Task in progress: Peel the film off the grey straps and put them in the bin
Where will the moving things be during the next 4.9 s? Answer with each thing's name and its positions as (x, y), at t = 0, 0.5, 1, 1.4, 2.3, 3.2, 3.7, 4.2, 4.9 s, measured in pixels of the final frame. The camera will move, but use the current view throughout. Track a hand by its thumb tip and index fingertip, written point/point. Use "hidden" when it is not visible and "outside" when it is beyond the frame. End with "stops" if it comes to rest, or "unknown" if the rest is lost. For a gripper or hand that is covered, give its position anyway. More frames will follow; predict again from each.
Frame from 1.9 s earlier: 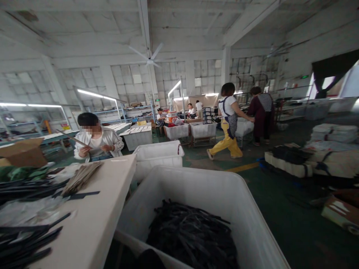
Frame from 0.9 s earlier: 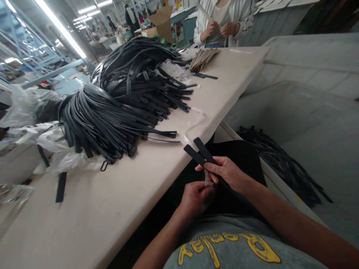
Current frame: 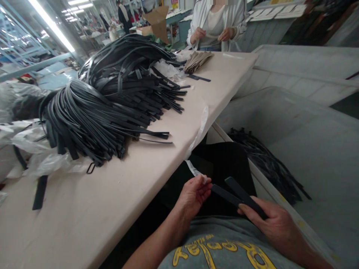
dark grey strap: (229, 197) (223, 191) (210, 191) (211, 193) (210, 195) (207, 193) (192, 187) (196, 187) (198, 185)
dark grey strap: (245, 197) (235, 191) (217, 189) (220, 190) (218, 190) (214, 186) (204, 188) (205, 188) (209, 189)
clear plastic film sleeve: (195, 143) (196, 144) (192, 167) (184, 181) (188, 182) (192, 187) (183, 182) (187, 184) (187, 180)
left hand: (202, 173)/(204, 178) (206, 179)/(208, 184) (190, 186)/(193, 189) (191, 186)/(194, 186) (193, 184)/(196, 187) (192, 186)/(195, 186) (197, 189)/(199, 189) (197, 189)/(199, 189) (202, 189)/(205, 191)
right hand: (240, 205)/(243, 215) (232, 197)/(236, 206) (216, 196)/(221, 205) (218, 199)/(224, 207) (218, 198)/(224, 208) (212, 192)/(214, 200) (207, 193)/(211, 199) (205, 193)/(209, 199) (209, 193)/(214, 201)

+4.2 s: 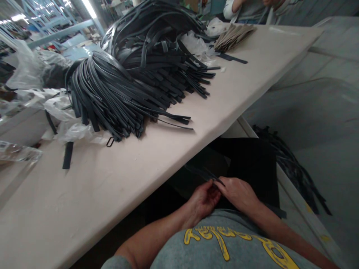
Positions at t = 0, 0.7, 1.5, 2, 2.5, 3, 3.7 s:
dark grey strap: (210, 179) (213, 177) (223, 186) (225, 187) (261, 207) (248, 205) (291, 227)
dark grey strap: (220, 181) (225, 183) (237, 186) (253, 192) outside outside outside
clear plastic film sleeve: (201, 173) (202, 170) (207, 174) (211, 176) (261, 207) (248, 205) (291, 227)
left hand: (211, 180)/(214, 181) (217, 181)/(220, 184) (213, 177)/(217, 178) (215, 177)/(218, 177) (217, 166)/(228, 174) (249, 174)/(252, 176) (296, 190)/(285, 174)
right hand: (220, 185)/(223, 192) (225, 187)/(229, 195) (238, 192)/(238, 199) (247, 190)/(237, 180) (292, 218)/(283, 217) unknown

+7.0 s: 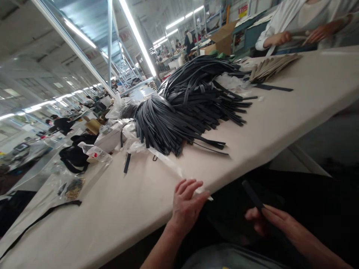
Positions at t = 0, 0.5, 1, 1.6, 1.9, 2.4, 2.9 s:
dark grey strap: (263, 211) (206, 199) (214, 194) (276, 232) (270, 228) (323, 259) (351, 265)
clear plastic film sleeve: (175, 168) (183, 174) (197, 170) (206, 169) (208, 169) (225, 178) (280, 221)
left hand: (204, 195)/(209, 193) (221, 240)/(225, 232) (238, 228)/(242, 230) (242, 200)/(243, 204) (249, 204)/(248, 209) (287, 232)/(300, 243) (310, 244)/(333, 258)
right hand: (258, 206)/(249, 219) (208, 205)/(211, 215) (217, 199)/(217, 207) (285, 243)/outside (278, 239)/(295, 266) outside/(340, 251) outside

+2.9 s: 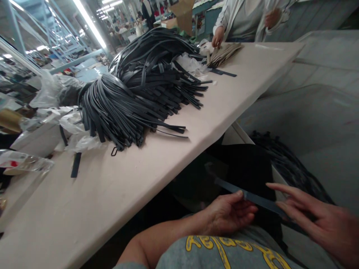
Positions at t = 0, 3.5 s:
right hand: (275, 200)/(266, 186) (292, 188)/(256, 184)

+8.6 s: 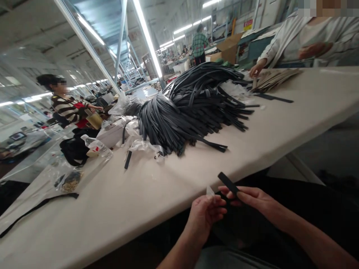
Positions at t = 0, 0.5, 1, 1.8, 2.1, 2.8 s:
dark grey strap: (234, 190) (213, 185) (237, 184) (258, 220) (266, 225) (267, 220)
clear plastic film sleeve: (182, 174) (194, 180) (191, 174) (197, 172) (202, 172) (208, 171)
left hand: (211, 196)/(219, 199) (213, 202)/(227, 209) (224, 194)/(224, 200) (229, 191)/(234, 197) (238, 189)/(238, 196) (238, 191)/(245, 197)
right hand: (236, 191)/(227, 196) (213, 188)/(210, 195) (238, 192)/(235, 202) (263, 227)/(271, 247) (272, 236)/(281, 257) (272, 229)/(277, 247)

